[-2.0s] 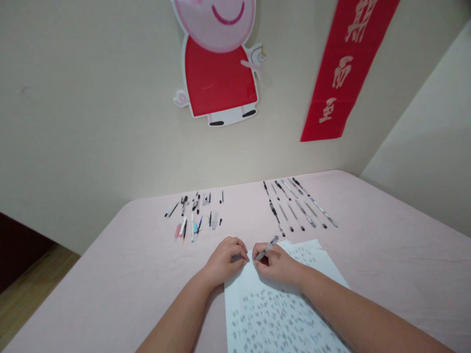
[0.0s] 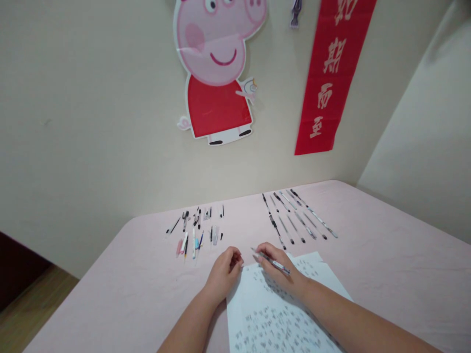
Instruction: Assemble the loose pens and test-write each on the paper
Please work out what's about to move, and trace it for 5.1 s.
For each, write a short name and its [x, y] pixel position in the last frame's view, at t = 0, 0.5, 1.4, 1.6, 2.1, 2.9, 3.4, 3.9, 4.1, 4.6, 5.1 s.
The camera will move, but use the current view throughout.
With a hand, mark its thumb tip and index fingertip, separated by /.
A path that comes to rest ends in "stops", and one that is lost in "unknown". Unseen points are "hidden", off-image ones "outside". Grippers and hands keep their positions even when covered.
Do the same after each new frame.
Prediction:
grey gel pen: [271, 261] [259, 254] [262, 205] [260, 202] [258, 200] [259, 206] stops
black ink refill: [211, 233] [211, 233] [211, 233] [211, 233] [211, 233] [211, 233] [211, 233] [211, 233] [211, 230] [222, 234] [233, 238]
clear pen barrel: [216, 235] [216, 235] [216, 235] [216, 235] [216, 235] [216, 235] [216, 235] [216, 235] [219, 236] [227, 236] [235, 236]
left hand: [240, 262]/[241, 260] [240, 263]/[242, 262] [239, 264]/[243, 264] [239, 264]/[243, 264] [239, 264]/[243, 264] [239, 264]/[244, 265] [240, 264]/[244, 267] [228, 252]/[232, 250] [221, 240]/[217, 229] [225, 238]/[226, 228] [231, 244]/[236, 231]
right hand: [259, 258]/[255, 257] [254, 277]/[251, 239] [261, 220]/[258, 212] [260, 212]/[259, 213] [253, 212]/[255, 206] [241, 247]/[238, 244] [246, 253]/[238, 249] [246, 251]/[237, 248] [246, 251]/[237, 248] [246, 251]/[237, 248] [248, 245]/[240, 244]

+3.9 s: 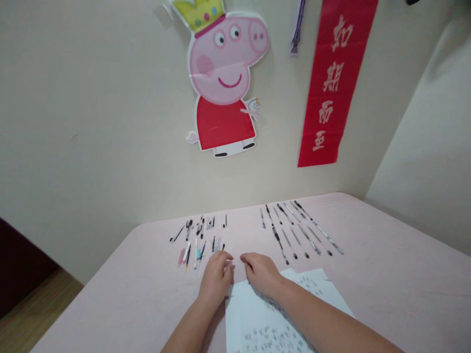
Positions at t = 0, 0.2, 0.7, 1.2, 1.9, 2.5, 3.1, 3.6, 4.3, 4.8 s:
black ink refill: [213, 244] [214, 241] [224, 245] [235, 250] stops
clear pen barrel: [218, 243] [222, 244] [229, 246] [237, 248] [241, 250] [242, 250] [228, 247] hidden hidden hidden
small black pen piece: [224, 246] [224, 246] [228, 246] hidden hidden hidden [241, 257] stops
left hand: [230, 264]/[233, 262] [223, 251]/[220, 240] [228, 249]/[229, 239] [234, 255]/[239, 242] [235, 257]/[240, 251] [235, 252]/[239, 250] [226, 249]/[229, 246] [237, 257]/[236, 256] [233, 250]/[233, 253] [228, 248]/[230, 245]
right hand: [248, 264]/[239, 260] [248, 264]/[239, 260] [248, 264]/[239, 260] [251, 258]/[242, 256] [253, 254]/[246, 250] [252, 255]/[245, 250] [253, 255]/[245, 250] [253, 254]/[246, 250] [254, 254]/[248, 241] [254, 253]/[248, 241]

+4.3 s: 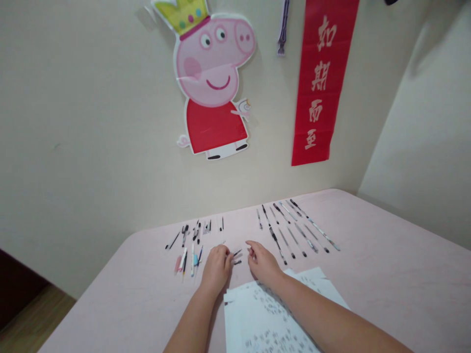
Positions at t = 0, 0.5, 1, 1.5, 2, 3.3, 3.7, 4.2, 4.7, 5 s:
left hand: [230, 255]/[231, 257] [226, 252]/[227, 249] [226, 252]/[228, 256] [226, 256]/[227, 257] [229, 254]/[231, 257] [239, 255]/[242, 257] [240, 257]/[244, 258] [235, 261]/[235, 260] stops
right hand: [252, 257]/[245, 244] [251, 256]/[245, 244] [252, 257]/[244, 245] [251, 256]/[244, 245] [250, 256]/[242, 246] [244, 252]/[241, 254] [243, 251]/[240, 254] [247, 246]/[242, 252] [248, 247]/[242, 250] [247, 253]/[240, 251]

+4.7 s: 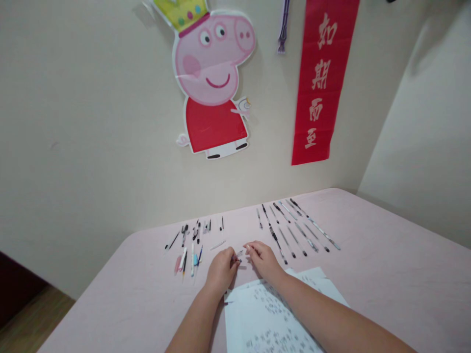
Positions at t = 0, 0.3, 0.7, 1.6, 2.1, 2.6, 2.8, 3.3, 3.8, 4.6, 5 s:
black ink refill: [238, 254] [236, 256] [239, 253] [240, 252] [241, 252] [239, 252] [237, 253] [238, 254] [237, 253] [240, 247] [247, 238]
left hand: [235, 262]/[235, 263] [234, 259]/[234, 260] [235, 260]/[237, 260] [233, 258]/[237, 259] [234, 259]/[238, 261] [234, 257]/[237, 258] [232, 258]/[235, 256] [230, 259]/[233, 258] [229, 258]/[232, 255] [233, 252]/[231, 251] [226, 249]/[229, 252]
right hand: [248, 247]/[242, 249] [247, 253]/[241, 251] [247, 258]/[239, 258] [247, 250]/[244, 253] [245, 252]/[242, 254] [244, 253]/[242, 255] [244, 252]/[242, 255] [246, 250]/[244, 256] [247, 245]/[244, 256] [242, 256]/[235, 247] [251, 248]/[246, 233]

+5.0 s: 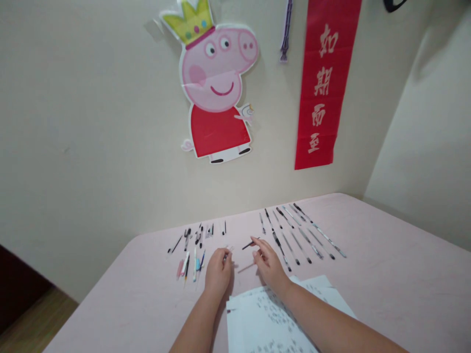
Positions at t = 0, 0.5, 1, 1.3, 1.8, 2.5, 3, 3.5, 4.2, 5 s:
black ink refill: [250, 243] [252, 241] [240, 251] [240, 250] [241, 251] [239, 251] [238, 251] [226, 243] [230, 247] [232, 246]
right hand: [254, 253]/[249, 238] [255, 253]/[251, 236] [248, 266]/[237, 246] [247, 267]/[237, 247] [248, 265]/[238, 247] [248, 265]/[238, 246] [248, 267]/[238, 246] [248, 267]/[236, 254] [247, 268]/[236, 258] [255, 258]/[246, 239]

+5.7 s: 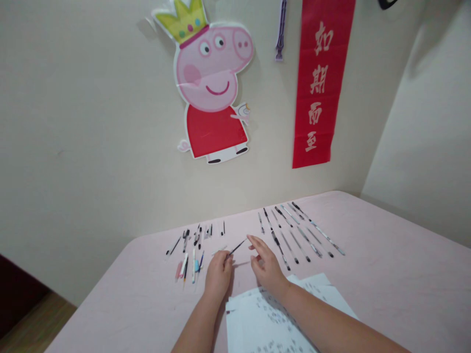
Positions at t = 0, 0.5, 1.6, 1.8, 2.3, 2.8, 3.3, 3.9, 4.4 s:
black ink refill: [237, 247] [237, 248] [221, 240] [219, 239] [222, 242] [226, 244] [230, 240] [233, 245] [236, 249]
clear pen barrel: [220, 250] [220, 250] [223, 249] [224, 249] [229, 252] [233, 253] [242, 252] [252, 246] [258, 239]
right hand: [255, 259]/[247, 236] [254, 261]/[243, 240] [253, 259]/[241, 245] [253, 259]/[242, 245] [253, 259]/[241, 246] [252, 258]/[241, 249] [248, 258]/[241, 249] [256, 246]/[253, 245] [267, 238]/[263, 240]

